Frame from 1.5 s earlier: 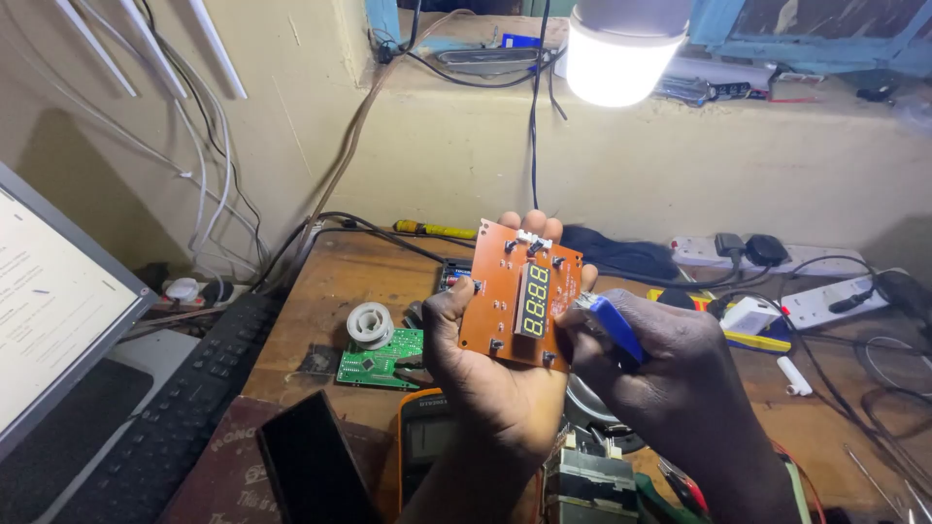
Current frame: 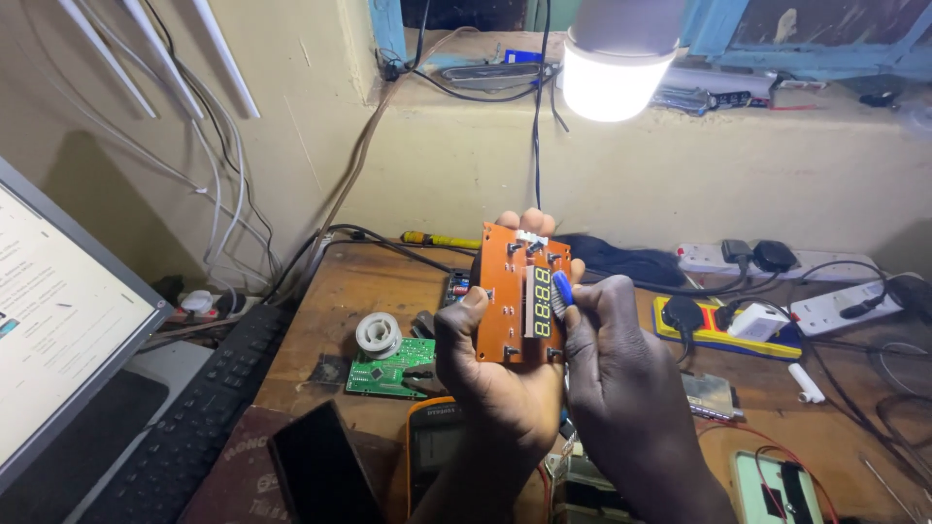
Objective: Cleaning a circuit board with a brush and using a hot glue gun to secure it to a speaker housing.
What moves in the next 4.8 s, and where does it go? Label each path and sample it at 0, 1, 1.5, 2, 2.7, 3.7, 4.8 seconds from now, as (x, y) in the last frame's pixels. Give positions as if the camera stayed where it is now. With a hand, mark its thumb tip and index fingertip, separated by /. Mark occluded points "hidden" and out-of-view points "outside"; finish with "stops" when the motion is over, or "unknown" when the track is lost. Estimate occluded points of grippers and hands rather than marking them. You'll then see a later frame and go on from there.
orange and green display circuit board: (524, 295) (557, 290) (586, 271) (582, 268) (563, 266) (570, 272) (540, 274)
blue toothbrush: (564, 294) (655, 341) (682, 338) (709, 334) (666, 338) (640, 295) (528, 331)
left hand: (477, 297)/(512, 221) (485, 261)/(551, 222) (599, 281)/(584, 241) (582, 282)/(523, 231) (557, 274)/(532, 236) (577, 281)/(529, 242) (500, 268)/(584, 238)
right hand: (571, 313)/(572, 310) (621, 286)/(629, 241) (646, 283)/(654, 246) (650, 289)/(643, 274) (592, 308)/(592, 292) (629, 303)/(637, 291) (535, 359)/(551, 362)

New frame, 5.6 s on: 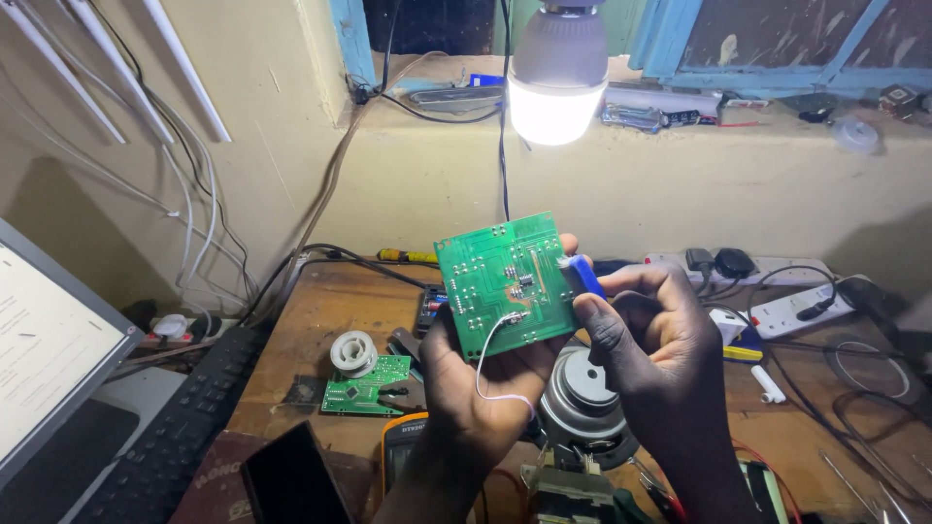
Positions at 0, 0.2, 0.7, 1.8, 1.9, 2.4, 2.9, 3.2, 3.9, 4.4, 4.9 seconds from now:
orange and green display circuit board: (507, 285) (509, 289) (520, 295) (502, 291) (498, 290) (482, 284) (478, 280) (482, 267) (500, 289) (482, 285) (517, 297)
blue toothbrush: (591, 282) (602, 308) (627, 318) (586, 328) (569, 354) (559, 356) (613, 360) (623, 360) (660, 344) (634, 350) (671, 365)
left hand: (457, 285)/(546, 243) (449, 294)/(556, 244) (466, 302)/(564, 250) (473, 290)/(541, 262) (464, 292)/(532, 261) (429, 299)/(496, 264) (444, 303)/(467, 263) (467, 294)/(445, 264) (502, 290)/(477, 247) (480, 288)/(462, 252) (516, 309)/(496, 236)
right hand: (584, 303)/(595, 298) (565, 324)/(601, 291) (546, 331)/(597, 298) (535, 354)/(542, 343) (526, 380)/(521, 378) (516, 397)/(508, 379) (550, 352)/(553, 363) (560, 339)/(566, 351) (608, 311)/(604, 293) (581, 332)/(579, 319) (659, 289)/(619, 297)

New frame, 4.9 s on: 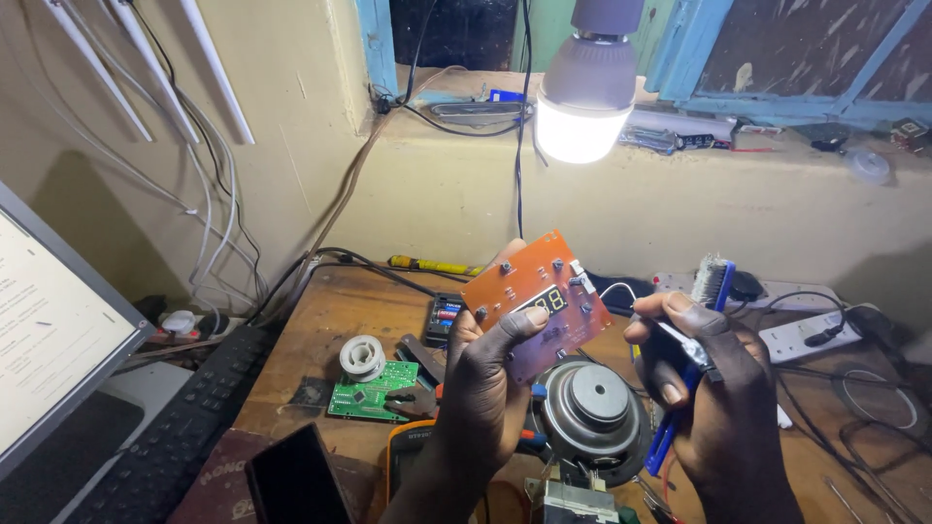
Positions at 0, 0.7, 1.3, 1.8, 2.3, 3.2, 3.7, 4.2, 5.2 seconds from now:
orange and green display circuit board: (537, 306) (543, 302) (543, 301) (546, 305) (545, 301) (557, 295) (620, 373) (632, 372) (626, 391)
blue toothbrush: (687, 378) (637, 335) (688, 326) (681, 330) (668, 330) (749, 357) (784, 372) (767, 377) (801, 358)
left hand: (539, 317)/(518, 246) (547, 328)/(532, 292) (545, 315)/(531, 279) (562, 338)/(539, 294) (549, 347)/(532, 288) (565, 330)/(546, 275) (582, 380)/(585, 385) (585, 360)/(576, 375) (613, 394)/(611, 412)
right hand: (678, 304)/(637, 310) (591, 334)/(577, 310) (612, 318)/(622, 296) (608, 319)/(614, 311) (611, 326)/(615, 310) (688, 325)/(671, 303) (748, 308)/(756, 291) (756, 308)/(779, 287) (691, 329)/(692, 315)

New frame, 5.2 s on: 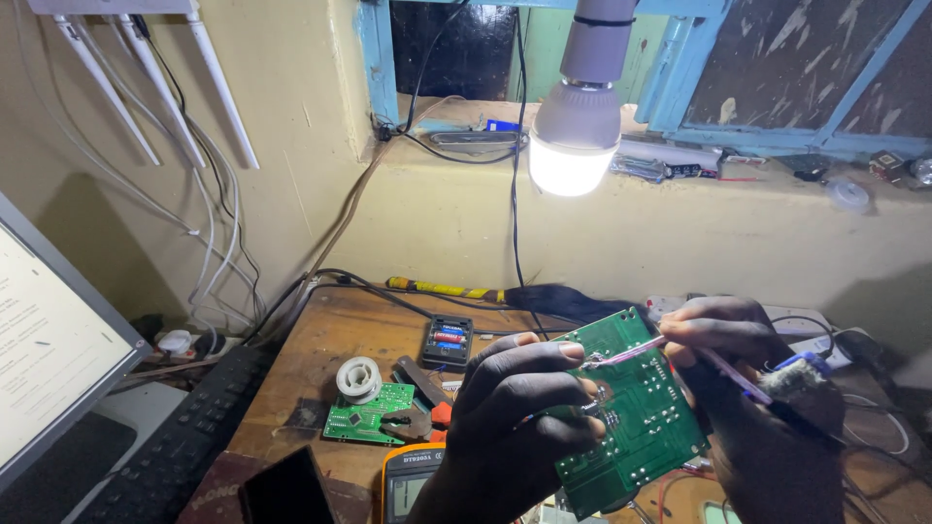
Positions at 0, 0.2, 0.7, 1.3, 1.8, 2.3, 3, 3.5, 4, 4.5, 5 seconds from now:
orange and green display circuit board: (615, 412) (616, 414) (622, 417) (624, 422) (629, 426) (638, 429) (636, 432) (637, 433) (635, 430) (594, 391) (542, 333)
blue toothbrush: (779, 380) (781, 383) (767, 377) (722, 424) (704, 483) (712, 477) (687, 490) (664, 517) (679, 498) (667, 474) hidden
left hand: (602, 414)/(600, 432) (601, 410)/(598, 434) (606, 426)/(605, 447) (618, 429)/(608, 453) (629, 431)/(617, 457) (636, 439)/(625, 465) (630, 457)/(633, 480) (622, 443)/(617, 441) (628, 458)/(638, 410) (618, 393)/(609, 370) (571, 349)/(551, 308)
right hand: (676, 352)/(677, 338) (669, 354)/(672, 346) (664, 344)/(671, 325) (642, 378)/(640, 342) (639, 373)/(671, 368) (657, 372)/(665, 356) (660, 374)/(667, 347) (652, 368)/(648, 364) (685, 344)/(649, 330) (686, 355)/(669, 345) (615, 345)/(597, 333)

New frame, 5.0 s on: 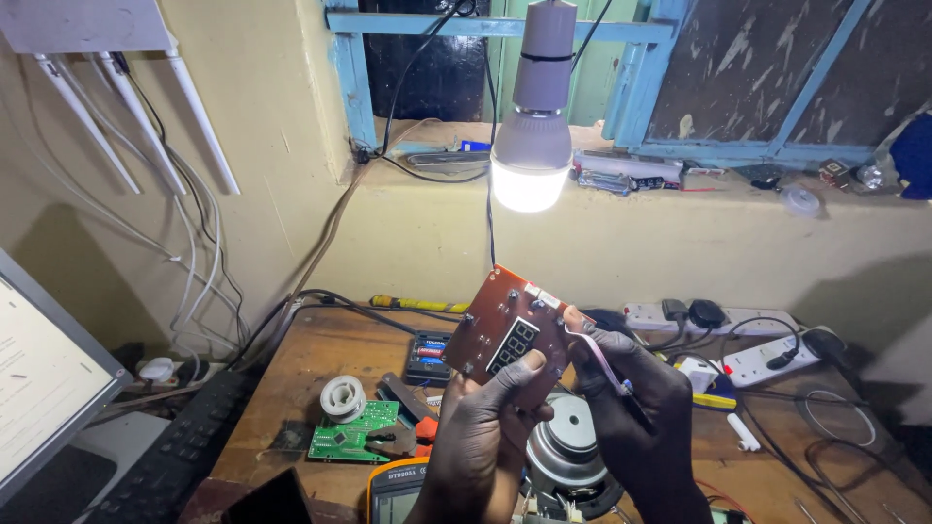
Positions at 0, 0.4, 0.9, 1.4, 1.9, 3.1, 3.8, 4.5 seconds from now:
orange and green display circuit board: (513, 341) (511, 344) (502, 339) (517, 369) outside outside outside outside
blue toothbrush: hidden hidden hidden (666, 459) (664, 518) outside outside outside
left hand: (539, 354)/(521, 317) (531, 350)/(523, 333) (517, 345)/(507, 329) (538, 368)/(519, 360) outside/(498, 502) outside/(563, 519) outside/(583, 512) outside
right hand: (579, 349)/(563, 338) (572, 358)/(560, 338) (554, 364)/(547, 335) (630, 342)/(624, 313) (652, 428)/(635, 399) outside outside unknown

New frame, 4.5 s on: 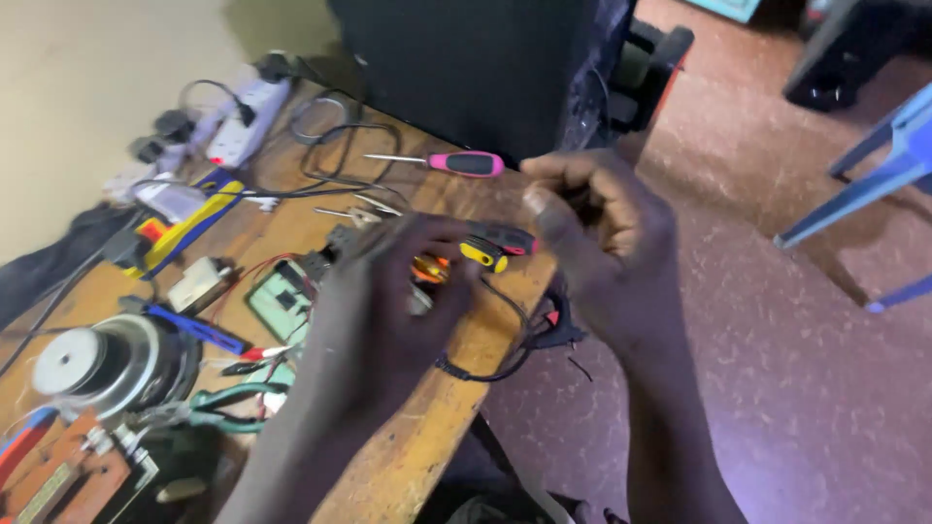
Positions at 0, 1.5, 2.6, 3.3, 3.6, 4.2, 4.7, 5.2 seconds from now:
black hot glue gun with red trigger: (562, 325) (582, 306) (569, 292) (566, 299) (564, 302) (567, 323) (569, 345) (587, 347)
left hand: (464, 272)/(465, 237) (653, 281)/(636, 261) (603, 255)/(591, 241) (644, 177)/(630, 165) (637, 200)/(621, 176) (614, 216)/(614, 212) (612, 214)/(613, 210) (627, 205)/(627, 203)
right hand: (539, 192)/(528, 173) (600, 311)/(601, 313) (567, 293)/(576, 298) (556, 297)/(569, 294) (556, 313)/(564, 309) (561, 335)/(566, 323) (560, 351)/(566, 336) (564, 348)/(573, 342)

